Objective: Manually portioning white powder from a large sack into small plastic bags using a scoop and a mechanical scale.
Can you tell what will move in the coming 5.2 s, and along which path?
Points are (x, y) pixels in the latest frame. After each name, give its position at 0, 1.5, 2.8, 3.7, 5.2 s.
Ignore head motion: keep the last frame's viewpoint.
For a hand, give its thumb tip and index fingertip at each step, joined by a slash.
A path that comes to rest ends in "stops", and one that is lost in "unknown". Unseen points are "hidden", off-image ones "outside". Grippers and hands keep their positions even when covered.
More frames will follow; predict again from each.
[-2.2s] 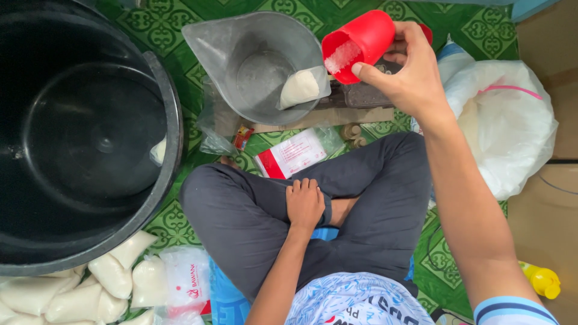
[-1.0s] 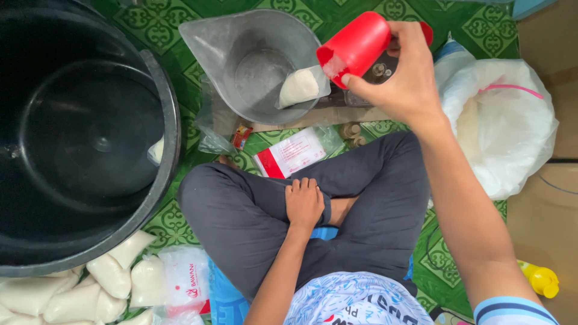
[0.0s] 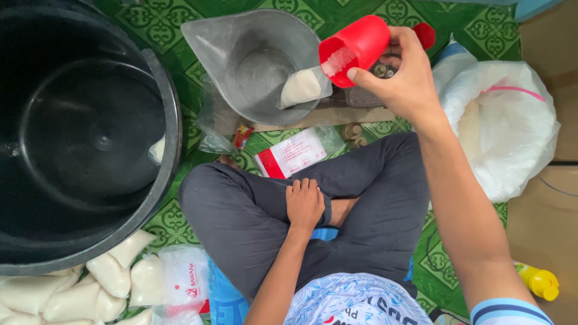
red plastic scoop cup: (355, 50) (363, 49) (342, 53) (363, 50) (362, 50)
right hand: (356, 75)/(379, 34) (365, 74)/(386, 33) (336, 84)/(368, 35) (364, 77)/(386, 34) (361, 79)/(389, 35)

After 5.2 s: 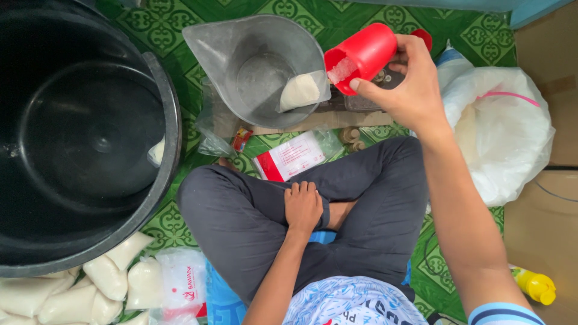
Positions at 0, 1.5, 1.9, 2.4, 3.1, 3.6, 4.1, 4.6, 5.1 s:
red plastic scoop cup: (361, 57) (362, 52) (364, 53) (349, 58) (342, 59) (355, 54) stops
right hand: (361, 85)/(388, 42) (365, 79)/(386, 36) (368, 81)/(386, 40) (340, 89)/(375, 42) (338, 88)/(370, 42) (354, 82)/(382, 39) (353, 84)/(384, 39) (351, 84)/(384, 39) (349, 86)/(383, 41)

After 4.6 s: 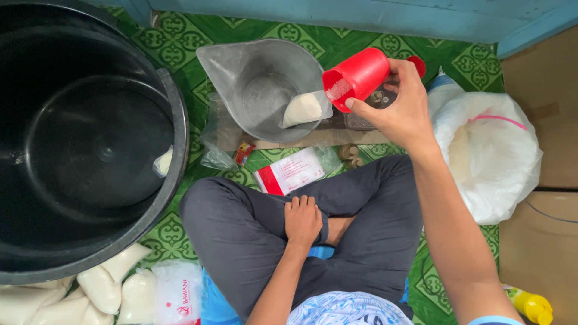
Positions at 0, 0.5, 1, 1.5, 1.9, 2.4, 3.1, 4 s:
red plastic scoop cup: (357, 79) (354, 80) (350, 82) (341, 84) (340, 84) (356, 82) (503, 134) (441, 168)
right hand: (352, 104)/(382, 65) (350, 105)/(381, 66) (341, 110)/(376, 69) (330, 114)/(362, 70) (330, 113)/(362, 71) (350, 102)/(373, 72) (498, 145)/(504, 135) (435, 180)/(446, 172)

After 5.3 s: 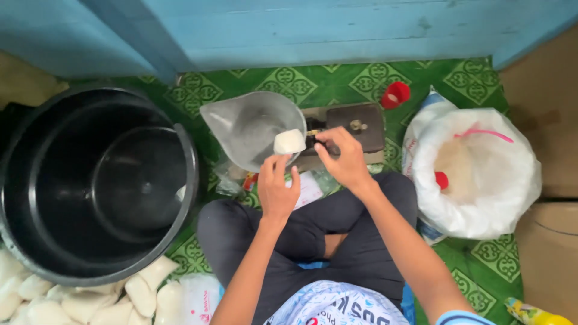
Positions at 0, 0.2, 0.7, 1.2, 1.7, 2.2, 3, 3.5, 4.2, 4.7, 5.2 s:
small bag filled with white powder: (290, 142) (289, 140) (286, 140) (284, 139) (271, 149) (216, 197) (133, 223) (174, 218) (164, 226) (164, 234) (164, 234)
red and white packet of plastic bags: (307, 188) (307, 188) (307, 188) (307, 188) (307, 188) (307, 188) (307, 188) (307, 188) (307, 188) (292, 195) (294, 197)
left hand: (294, 167)/(291, 157) (290, 158)/(289, 148) (284, 155)/(283, 154) (281, 154)/(281, 154) (262, 168)/(259, 168) (200, 213)/(193, 206) (117, 233)/(117, 234) (163, 231)/(166, 226) (159, 229)/(154, 221) (206, 256)/(203, 253) (283, 259)/(283, 257)
right hand: (318, 146)/(318, 139) (301, 136)/(299, 124) (293, 131)/(290, 128) (292, 131)/(289, 128) (275, 143)/(272, 140) (209, 193)/(209, 189) (291, 230)/(293, 225) (308, 231)/(306, 228) (295, 234)/(294, 231) (301, 203)/(307, 187) (310, 192)/(312, 187)

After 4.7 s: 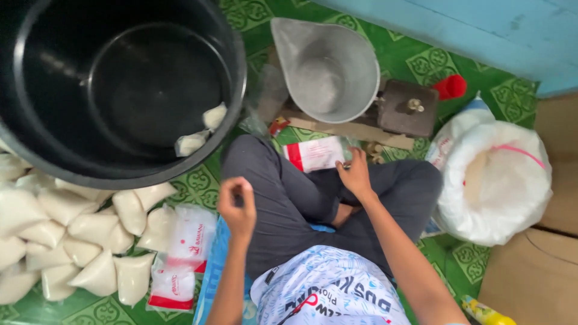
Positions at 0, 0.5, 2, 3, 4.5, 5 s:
red and white packet of plastic bags: (317, 153) (310, 156) (313, 164) (313, 165) (326, 159) (326, 155)
empty clear plastic bag: hidden hidden (328, 168) (328, 170) (420, 178) (420, 211)
left hand: (247, 184)/(245, 180) (329, 210)/(331, 208) (315, 171)/(320, 159) (316, 172)/(319, 159) (330, 169)/(333, 148) (394, 193)/(379, 160)
right hand: (337, 163)/(348, 150) (339, 156)/(341, 152) (336, 172)/(332, 167) (338, 175)/(336, 172) (456, 185)/(452, 178) (426, 206)/(418, 203)

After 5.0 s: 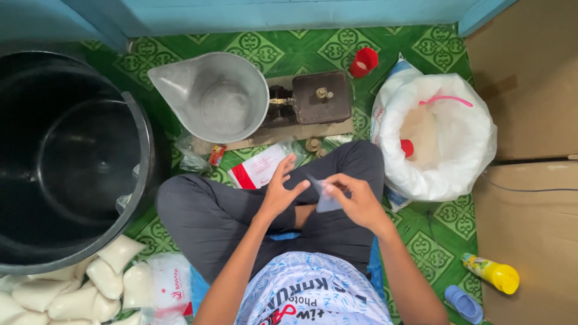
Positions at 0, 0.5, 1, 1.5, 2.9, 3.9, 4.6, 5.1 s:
red plastic scoop cup: (406, 147) (406, 147) (406, 147) (406, 147) (406, 147) (409, 133) (418, 137) (444, 129)
empty clear plastic bag: (325, 193) (319, 173) (312, 169) (316, 175) (383, 151) (382, 150) (386, 142) (393, 131)
left hand: (311, 183)/(293, 156) (294, 180)/(293, 175) (313, 178)/(304, 168) (322, 183)/(313, 170) (378, 154)/(384, 147) (378, 156)/(382, 144) (387, 147)/(390, 131) (398, 136)/(396, 119)
right hand: (328, 187)/(322, 186) (356, 158)/(346, 154) (340, 157)/(340, 153) (321, 172)/(321, 171) (404, 157)/(401, 150) (394, 139)/(420, 136) (410, 133)/(419, 143) (442, 128)/(452, 135)

